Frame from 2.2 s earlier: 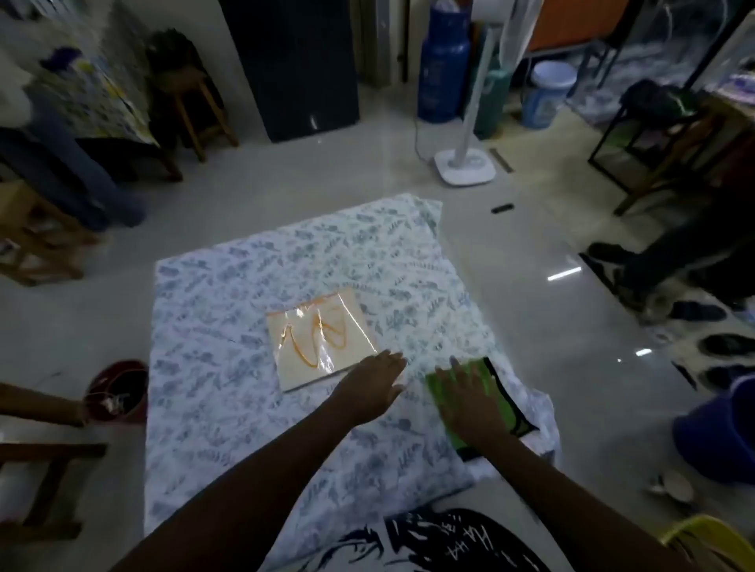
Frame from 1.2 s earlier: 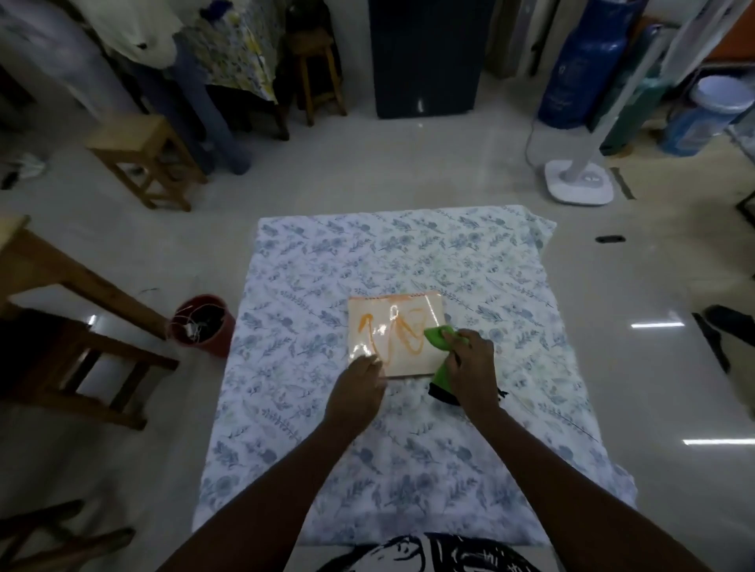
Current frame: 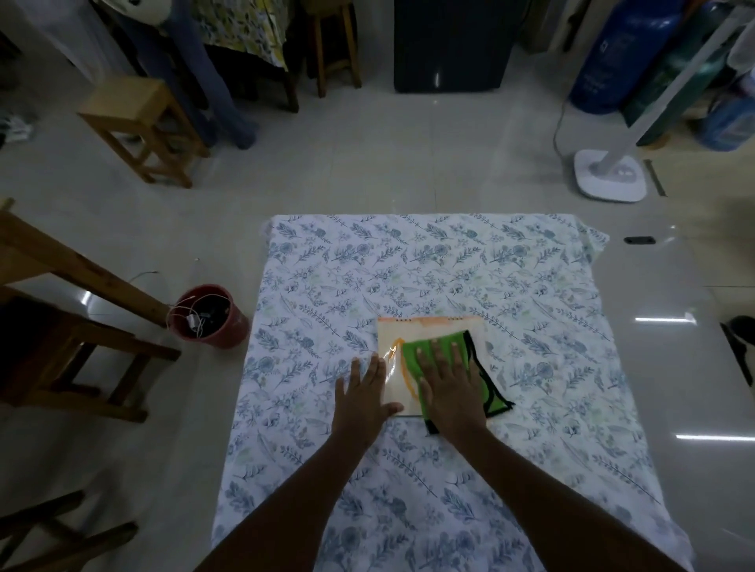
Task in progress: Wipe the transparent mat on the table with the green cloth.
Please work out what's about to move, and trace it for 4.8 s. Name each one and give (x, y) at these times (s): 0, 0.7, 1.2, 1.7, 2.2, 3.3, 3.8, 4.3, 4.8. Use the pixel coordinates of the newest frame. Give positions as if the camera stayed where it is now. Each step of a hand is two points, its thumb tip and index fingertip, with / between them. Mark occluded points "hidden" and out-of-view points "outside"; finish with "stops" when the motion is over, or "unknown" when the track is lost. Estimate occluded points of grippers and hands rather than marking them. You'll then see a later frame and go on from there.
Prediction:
green cloth with black trim: (452, 379) (427, 360) (417, 358) (415, 364) (416, 363) (458, 389) (474, 381) (476, 370) (463, 367)
left hand: (401, 401)/(378, 357) (392, 405)/(377, 357) (386, 407)/(375, 361) (384, 410)/(378, 362) (383, 412)/(377, 361) (399, 417)/(388, 355) (418, 421)/(390, 359) (422, 417)/(394, 357) (405, 415)/(390, 359)
right hand: (424, 377)/(427, 345) (401, 359)/(404, 330) (384, 353)/(395, 325) (384, 365)/(394, 335) (385, 363)/(393, 334) (429, 382)/(439, 352) (442, 377)/(457, 348) (445, 360)/(462, 332) (431, 362)/(444, 333)

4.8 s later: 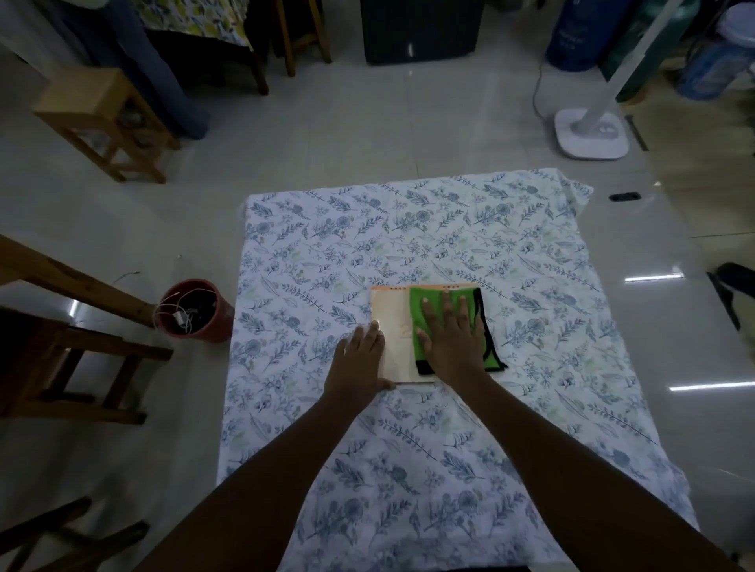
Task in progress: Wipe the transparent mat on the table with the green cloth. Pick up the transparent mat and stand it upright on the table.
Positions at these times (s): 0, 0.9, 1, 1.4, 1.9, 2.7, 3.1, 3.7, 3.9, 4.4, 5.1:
green cloth with black trim: (453, 330) (408, 321) (406, 332) (413, 329) (459, 346) (583, 455) stops
glossy transparent mat with cream and orange insert: (426, 334) (426, 334) (426, 334) (426, 334) (426, 334) (426, 334) (426, 334) (429, 334) (427, 340) (427, 312) (428, 295)
left hand: (398, 384)/(379, 330) (388, 381)/(365, 330) (388, 379)/(366, 332) (389, 384)/(365, 331) (394, 399)/(372, 359) (506, 455)/(501, 408) (447, 415)/(434, 373) (386, 349)/(370, 343) (384, 349)/(368, 340) (373, 329)/(363, 301) (361, 288)/(362, 261)
right hand: (421, 328)/(432, 298) (376, 326)/(380, 300) (375, 339)/(378, 310) (387, 336)/(385, 310) (445, 360)/(443, 336) (540, 460)/(562, 422) (478, 402)/(489, 375) (479, 333)/(482, 331) (484, 321)/(483, 330) (499, 293)/(484, 289) (501, 275)/(492, 268)

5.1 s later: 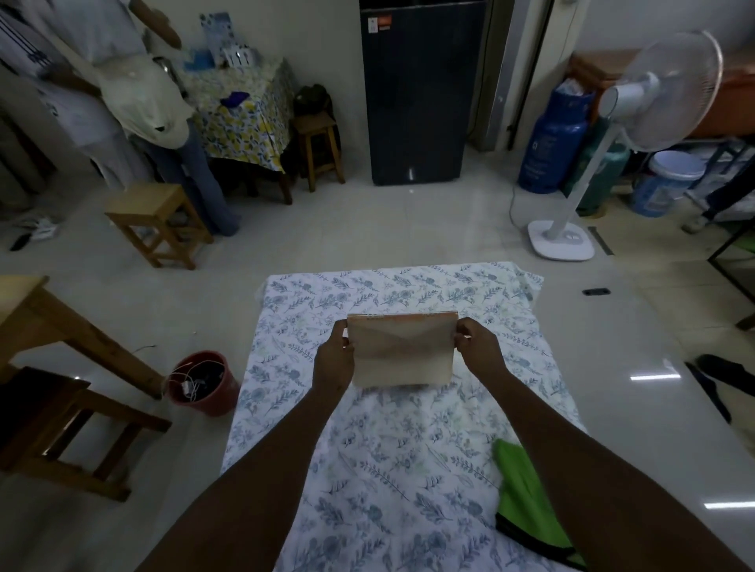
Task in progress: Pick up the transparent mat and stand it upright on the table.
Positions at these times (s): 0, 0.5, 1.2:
glossy transparent mat with cream and orange insert: (402, 349) (397, 274) (393, 278)
left hand: (350, 340)/(352, 320) (350, 273)/(352, 251) (352, 275)/(351, 258)
right hand: (457, 334)/(451, 330) (447, 268)/(446, 268) (439, 271)/(436, 270)

